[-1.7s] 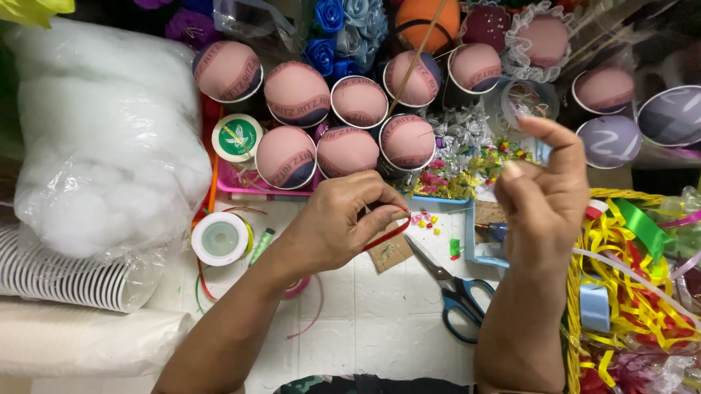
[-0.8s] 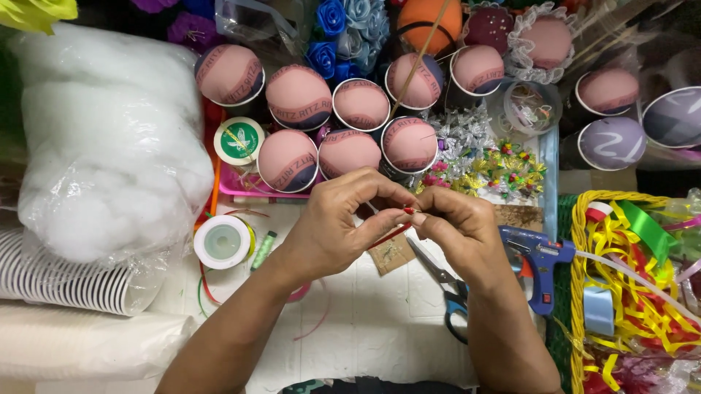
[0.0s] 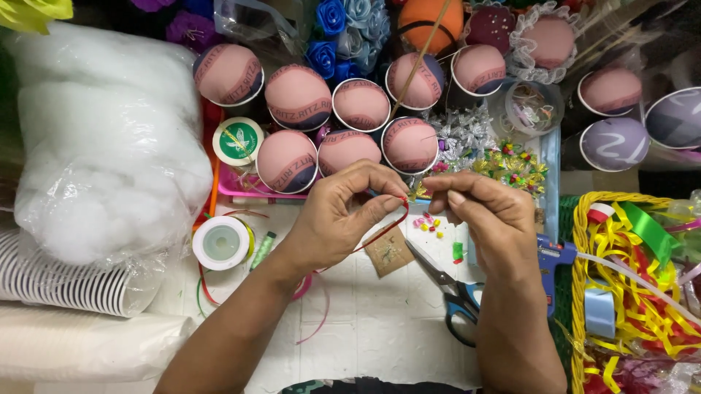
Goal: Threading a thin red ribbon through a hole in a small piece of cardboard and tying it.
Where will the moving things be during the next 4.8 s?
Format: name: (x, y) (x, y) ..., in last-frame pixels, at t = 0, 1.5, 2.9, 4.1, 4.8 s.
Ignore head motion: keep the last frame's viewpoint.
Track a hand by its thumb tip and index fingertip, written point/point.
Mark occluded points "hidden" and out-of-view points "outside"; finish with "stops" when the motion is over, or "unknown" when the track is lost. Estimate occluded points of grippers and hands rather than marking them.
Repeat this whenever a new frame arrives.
right hand: (452, 197)/(430, 185) (439, 201)/(427, 204) (426, 196)/(423, 199) (423, 198)/(417, 202) (419, 201)/(418, 209)

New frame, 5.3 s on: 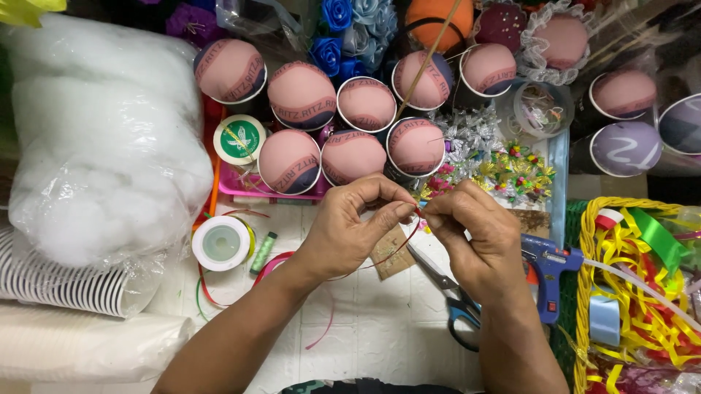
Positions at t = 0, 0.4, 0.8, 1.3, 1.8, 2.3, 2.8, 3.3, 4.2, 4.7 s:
thin red ribbon: (411, 233) (406, 233) (408, 232) (405, 233) (406, 234) (415, 241) (398, 250) (392, 249) stops
left hand: (410, 205)/(413, 204) (407, 199)/(414, 202) (407, 200)/(414, 201) (409, 205)/(413, 204) (411, 203)/(418, 206) (413, 222)/(417, 220) (393, 249)/(394, 250) (385, 248)/(388, 248) (391, 251)/(390, 249) (386, 247)/(385, 248)
right hand: (427, 209)/(421, 217) (427, 207)/(421, 214) (429, 209)/(421, 216) (428, 209)/(422, 216) (431, 209)/(425, 214) (430, 226)/(427, 224) (401, 247)/(397, 251) (394, 248)/(394, 253) (399, 248)/(393, 250) (393, 248)/(389, 246)

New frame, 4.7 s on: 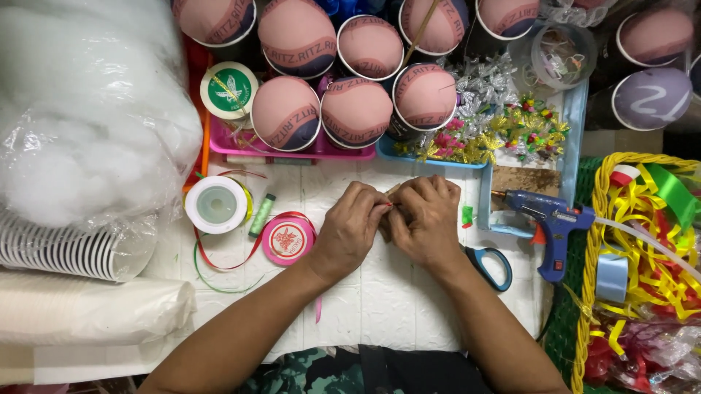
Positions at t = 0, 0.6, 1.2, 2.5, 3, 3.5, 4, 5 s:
thin red ribbon: (388, 205) (377, 244) (386, 225) (393, 241) (386, 248) (390, 239) (385, 231) (389, 237)
left hand: (387, 203)/(386, 205) (385, 208)/(382, 209) (376, 192)/(379, 192) (388, 220)/(390, 223) (386, 216)/(388, 218) (382, 211)/(388, 205) (374, 196)/(381, 195) (381, 204)/(386, 201)
right hand: (394, 206)/(390, 203) (392, 205)/(389, 206) (411, 200)/(404, 205) (481, 190)/(486, 156) (395, 220)/(393, 225) (392, 217)/(389, 227) (419, 200)/(399, 194) (402, 211)/(397, 200)

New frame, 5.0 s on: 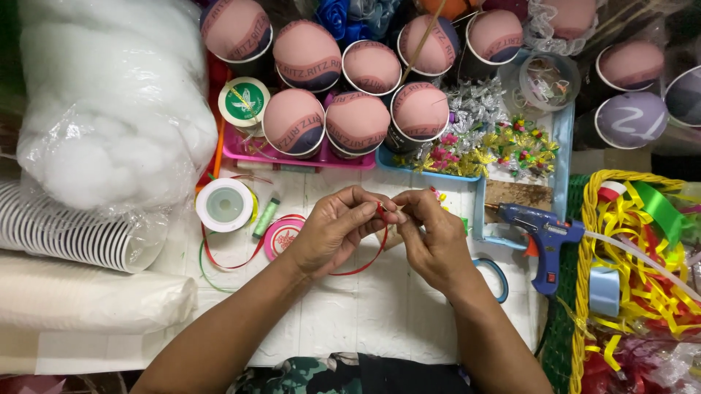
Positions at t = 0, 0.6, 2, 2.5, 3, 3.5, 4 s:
right hand: (398, 213)/(393, 202) (411, 209)/(404, 214) (408, 203)/(398, 210) (405, 204)/(397, 209) (406, 203)/(397, 209) (404, 203)/(397, 209) (403, 208)/(394, 214)

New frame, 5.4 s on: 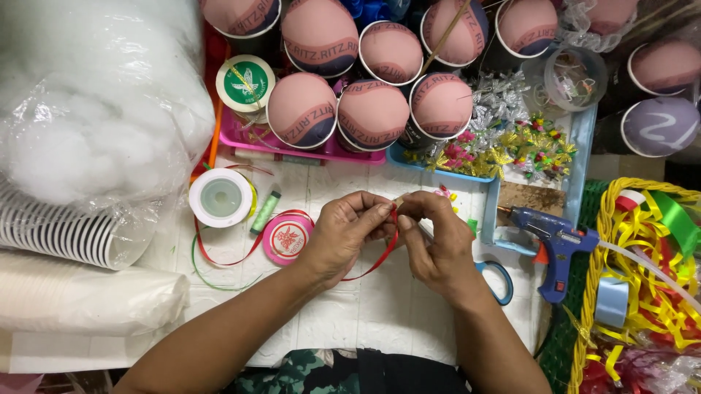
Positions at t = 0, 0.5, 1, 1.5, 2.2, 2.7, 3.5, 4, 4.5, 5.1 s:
thin red ribbon: (394, 239) (399, 250) (389, 237) (380, 242) (379, 236) (386, 251) (390, 249) (392, 250) (390, 243) (391, 235)
sewing needle with pale thread: hidden hidden hidden hidden (423, 231) (400, 223) (402, 224) (419, 224) (436, 224) (488, 227)
left hand: (389, 208)/(393, 208) (400, 217)/(402, 217) (387, 205)/(390, 206) (397, 215)/(399, 214) (375, 195)/(382, 194) (391, 216)/(400, 216) (393, 220)/(402, 220) (396, 218)/(402, 219) (390, 211)/(394, 209) (381, 203)/(385, 203)
right hand: (408, 213)/(407, 200) (412, 214)/(405, 221) (411, 216)/(398, 204) (398, 219)/(393, 226) (466, 233)/(460, 230) (413, 224)/(411, 230) (415, 225)/(407, 221) (418, 221)/(408, 218) (511, 204)/(502, 206) (548, 205)/(543, 209)

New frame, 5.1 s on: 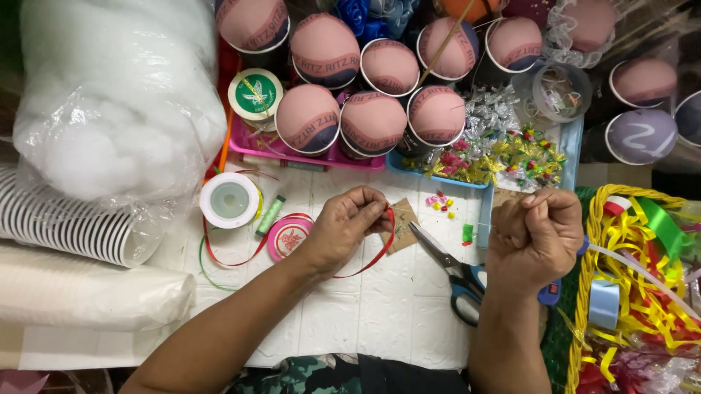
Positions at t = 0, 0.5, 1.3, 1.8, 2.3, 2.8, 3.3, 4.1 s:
thin red ribbon: (391, 235) (376, 225) (386, 224) (393, 237) (395, 238) (396, 247) (380, 252) (376, 268)
sewing needle with pale thread: (482, 225) (473, 214) (462, 199) (424, 235) (446, 217) (417, 227) (446, 246) hidden
left hand: (382, 205)/(385, 206) (372, 195)/(376, 192) (374, 193)/(379, 192) (382, 209)/(387, 209) (387, 210)/(394, 214) (392, 219)/(399, 222) (393, 225)/(396, 230) (393, 223)/(394, 218)
right hand: (536, 204)/(532, 208) (503, 193)/(499, 193) (484, 205)/(480, 202) (446, 232)/(435, 231) (454, 229)/(457, 199) (436, 226)/(424, 223) (552, 259)/(548, 257) (460, 214)/(459, 190)

